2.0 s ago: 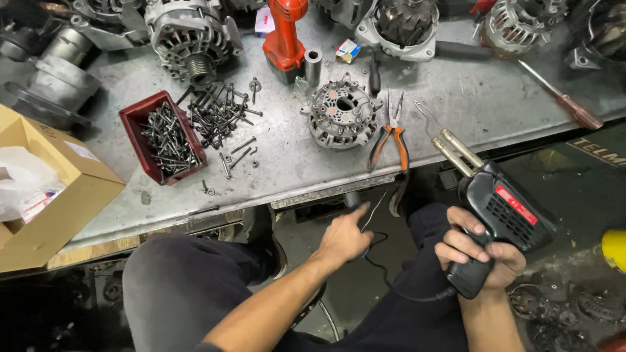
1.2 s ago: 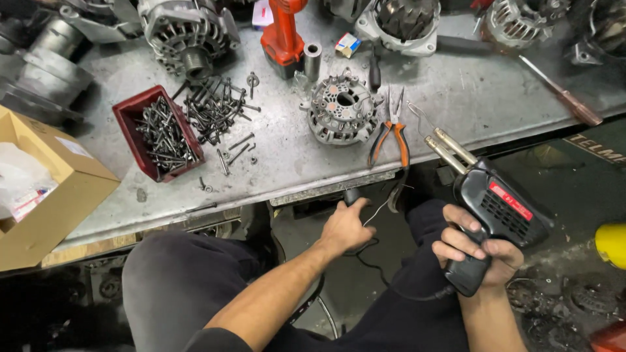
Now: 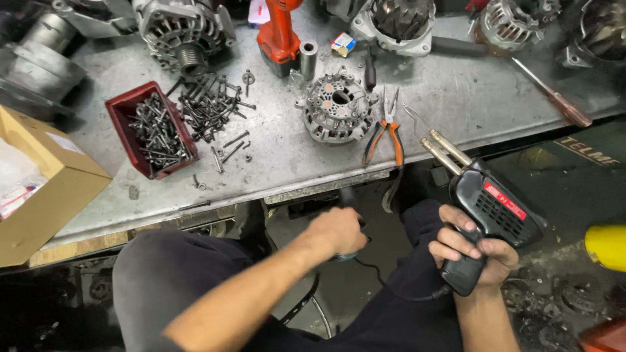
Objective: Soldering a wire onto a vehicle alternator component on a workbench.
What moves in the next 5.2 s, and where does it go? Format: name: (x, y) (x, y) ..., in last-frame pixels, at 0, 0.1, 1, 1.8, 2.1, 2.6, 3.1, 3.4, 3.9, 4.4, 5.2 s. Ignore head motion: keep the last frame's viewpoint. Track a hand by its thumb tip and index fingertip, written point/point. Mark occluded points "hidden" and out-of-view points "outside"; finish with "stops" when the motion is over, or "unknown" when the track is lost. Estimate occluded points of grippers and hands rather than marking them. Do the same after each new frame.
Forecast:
black soldering gun with red label: (493, 207) (491, 206) (493, 215) (499, 219) (502, 222) (497, 220) (494, 218) (493, 216) stops
blue spool of solder wire: (344, 254) (334, 233) (279, 193) (288, 199) (287, 199) (290, 201) (293, 205) (294, 209) (300, 213) (296, 197) (297, 196)
left hand: (355, 236)/(358, 218) (340, 223)/(332, 225) (278, 169)/(302, 147) (290, 175)/(313, 151) (290, 174)/(313, 151) (293, 176)/(315, 159) (311, 172)/(306, 195) (312, 173)/(308, 197) (312, 181)/(327, 144) (296, 168)/(308, 127) (297, 167)/(313, 135)
right hand: (486, 249)/(472, 191) (486, 251)/(471, 193) (482, 256)/(465, 197) (485, 260)/(469, 201) (486, 260)/(466, 195) (480, 260)/(466, 196) (478, 258)/(464, 197) (478, 256)/(463, 196) (479, 253)/(461, 195) (472, 255)/(458, 193) (471, 273)/(453, 207)

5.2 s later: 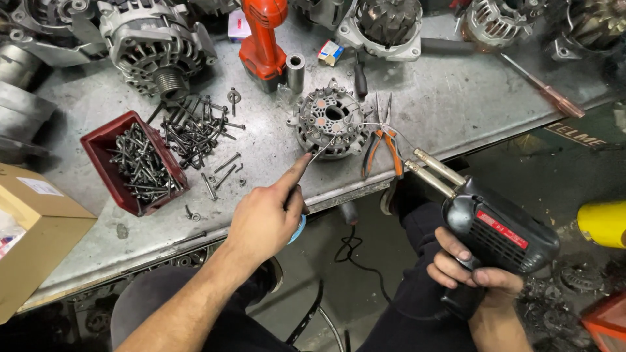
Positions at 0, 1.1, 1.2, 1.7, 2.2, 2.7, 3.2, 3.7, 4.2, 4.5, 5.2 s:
black soldering gun with red label: (495, 235) (494, 235) (493, 235) (492, 235) (493, 235) (491, 234) (463, 228) (447, 224) stops
blue spool of solder wire: (294, 227) (293, 227) (293, 227) (295, 228) (294, 228) (292, 228) (269, 231) (269, 238) (271, 239) stops
left hand: (292, 197)/(306, 161) (292, 193)/(305, 157) (292, 194)/(306, 159) (292, 197)/(308, 158) (291, 195)/(307, 158) (291, 196)/(306, 157) (267, 203)/(279, 166) (266, 209)/(277, 172) stops
right hand: (479, 300)/(455, 230) (477, 276)/(455, 208) (477, 276)/(454, 208) (475, 277)/(454, 210) (476, 277)/(455, 211) (476, 276)/(452, 209) (454, 274)/(430, 207) (439, 270)/(418, 208) (440, 269)/(416, 209) (441, 270)/(415, 209) (443, 264)/(420, 204)

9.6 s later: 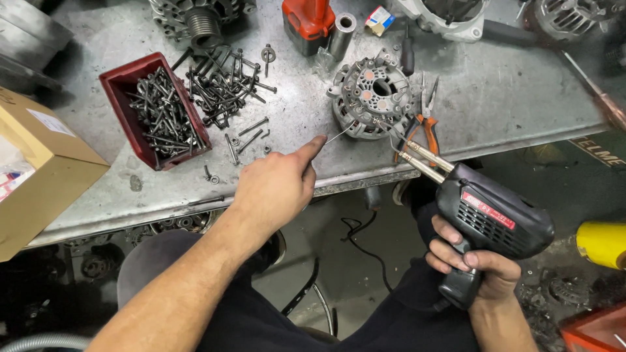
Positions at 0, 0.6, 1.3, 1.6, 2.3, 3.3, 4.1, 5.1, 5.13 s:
black soldering gun with red label: (486, 216) (490, 219) (492, 218) (486, 218) (489, 219) (492, 216) (533, 221) (518, 186) (519, 187)
blue spool of solder wire: hidden hidden hidden hidden hidden (303, 202) hidden (259, 128) (259, 128)
round alternator housing with rectifier: (373, 98) (373, 98) (373, 98) (373, 98) (373, 98) (373, 98) (373, 98) (372, 110) (373, 110)
left hand: (301, 170)/(316, 136) (297, 169)/(314, 134) (299, 168)/(312, 132) (301, 169)/(316, 134) (301, 170)/(315, 135) (300, 167)/(316, 133) (285, 108)/(278, 97) (358, 154)/(321, 87) (360, 156)/(325, 79)
right hand: (470, 263)/(451, 196) (476, 264)/(457, 195) (476, 265)/(456, 200) (474, 264)/(452, 195) (476, 264)/(455, 199) (479, 263)/(455, 196) (521, 265)/(500, 194) (511, 221)/(494, 178) (510, 224)/(497, 176)

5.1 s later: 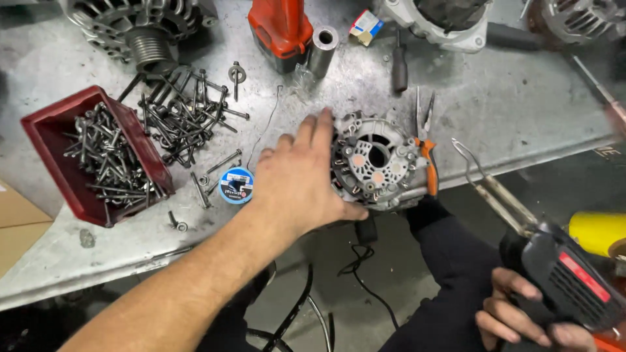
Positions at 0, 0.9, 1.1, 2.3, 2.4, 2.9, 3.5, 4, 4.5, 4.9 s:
black soldering gun with red label: (564, 280) hidden hidden (569, 334) (569, 331) (548, 307) (524, 312) (517, 309) stops
blue spool of solder wire: (237, 186) hidden hidden (307, 271) (320, 270) (286, 251) (265, 272) (268, 276) stops
left hand: (359, 211)/(315, 121) (260, 151)/(301, 87) (264, 172)/(242, 151) (310, 240)/(318, 225) (325, 244)/(332, 232) (302, 218)/(315, 197) (267, 237)/(291, 197) (273, 239)/(296, 202) stops

